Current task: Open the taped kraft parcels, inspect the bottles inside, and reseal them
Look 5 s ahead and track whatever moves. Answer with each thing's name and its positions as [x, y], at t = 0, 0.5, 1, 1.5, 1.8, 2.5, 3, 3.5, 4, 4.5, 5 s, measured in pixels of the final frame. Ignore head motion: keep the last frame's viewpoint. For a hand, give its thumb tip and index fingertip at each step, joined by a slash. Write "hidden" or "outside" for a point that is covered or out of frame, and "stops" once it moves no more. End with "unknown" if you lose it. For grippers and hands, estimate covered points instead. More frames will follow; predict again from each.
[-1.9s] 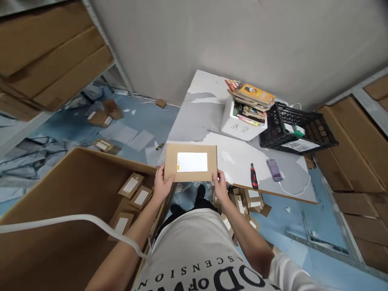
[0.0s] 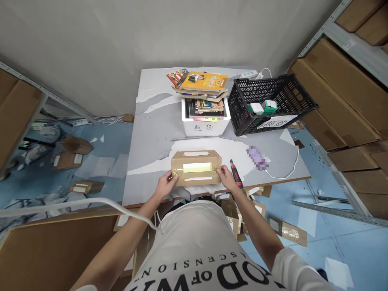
left hand: [178, 176]/[178, 172] [177, 172]/[178, 174] [179, 188]/[178, 181] [174, 177]/[175, 177] [175, 169]/[174, 176] [176, 189]/[177, 183] [175, 182]/[177, 181] [174, 170]/[172, 181] unknown

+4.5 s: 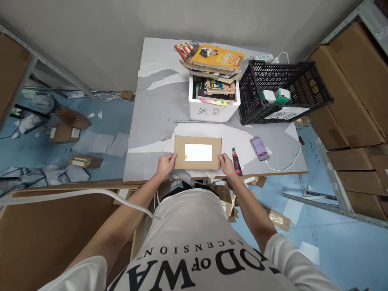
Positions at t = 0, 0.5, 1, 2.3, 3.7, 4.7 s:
red and black utility knife: [236, 162] [236, 162] [236, 162] hidden [215, 145] [235, 154]
left hand: [176, 156]/[176, 161] [175, 156]/[176, 160] [180, 167]/[180, 165] [189, 163]/[192, 154] [189, 161]/[192, 154] [198, 163]/[194, 139]
right hand: [219, 157]/[220, 161] [221, 158]/[218, 160] [215, 167]/[215, 161] unknown

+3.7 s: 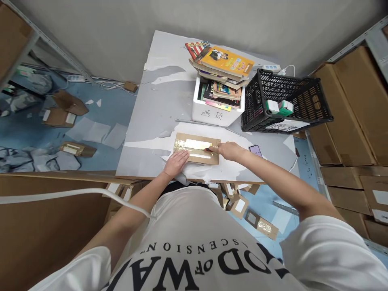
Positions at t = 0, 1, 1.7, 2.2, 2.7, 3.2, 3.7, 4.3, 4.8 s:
red and black utility knife: [215, 150] [236, 160] [235, 160] [233, 175] [240, 166] [231, 153] [219, 132] [221, 171] [222, 169]
left hand: [187, 162]/[191, 156] [195, 165]/[194, 140] [196, 164]/[194, 138] [195, 164]/[194, 138] [193, 147]/[187, 130] [181, 142]/[180, 141] [186, 166]/[182, 167] [192, 133]/[190, 126] [192, 129]/[190, 129]
right hand: [223, 152]/[210, 150] [236, 166]/[236, 158] [235, 167]/[232, 158] [233, 182]/[229, 172] [240, 171]/[237, 170] [231, 153]/[229, 154] [218, 130]/[217, 130] [221, 174]/[219, 173] [222, 170]/[221, 168]

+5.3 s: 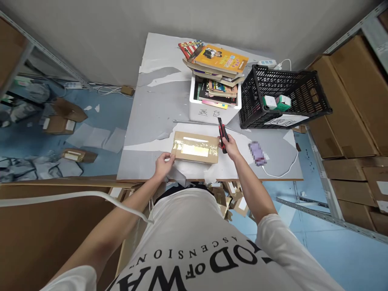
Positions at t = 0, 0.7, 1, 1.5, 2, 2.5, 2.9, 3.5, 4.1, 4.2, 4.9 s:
small taped kraft parcel with white labels: [195, 148] [196, 148] [196, 148] [195, 148] [197, 139] [196, 146] stops
red and black utility knife: [222, 135] [225, 158] [221, 156] [219, 159] [236, 175] [234, 158] [231, 159] [226, 155] stops
left hand: [174, 155]/[172, 157] [194, 164]/[193, 140] [196, 162]/[193, 140] [195, 161]/[192, 140] [198, 159]/[192, 139] [197, 158]/[195, 141] [196, 160]/[197, 146] [194, 159]/[199, 151] [195, 160]/[199, 154] stops
right hand: [222, 136]/[222, 134] [226, 166]/[227, 154] [225, 169]/[223, 154] [226, 172]/[223, 157] [235, 185]/[239, 173] [233, 166]/[235, 156] [228, 165]/[231, 157] [204, 148]/[203, 137] [206, 143]/[201, 133] [208, 140]/[202, 133] [205, 132]/[209, 130]

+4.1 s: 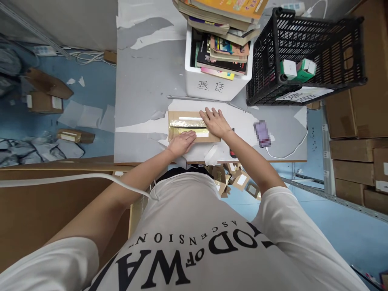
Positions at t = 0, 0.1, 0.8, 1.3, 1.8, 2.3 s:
left hand: [194, 143]/[198, 137] [194, 143]/[198, 138] [194, 145]/[197, 138] [195, 145]/[196, 127] [173, 146]/[177, 114] [174, 132]/[186, 128]
right hand: [206, 124]/[201, 112] [208, 121]/[202, 112] [205, 110]/[210, 108] [201, 133]/[197, 126] [204, 141]/[199, 135] [212, 141]/[201, 137]

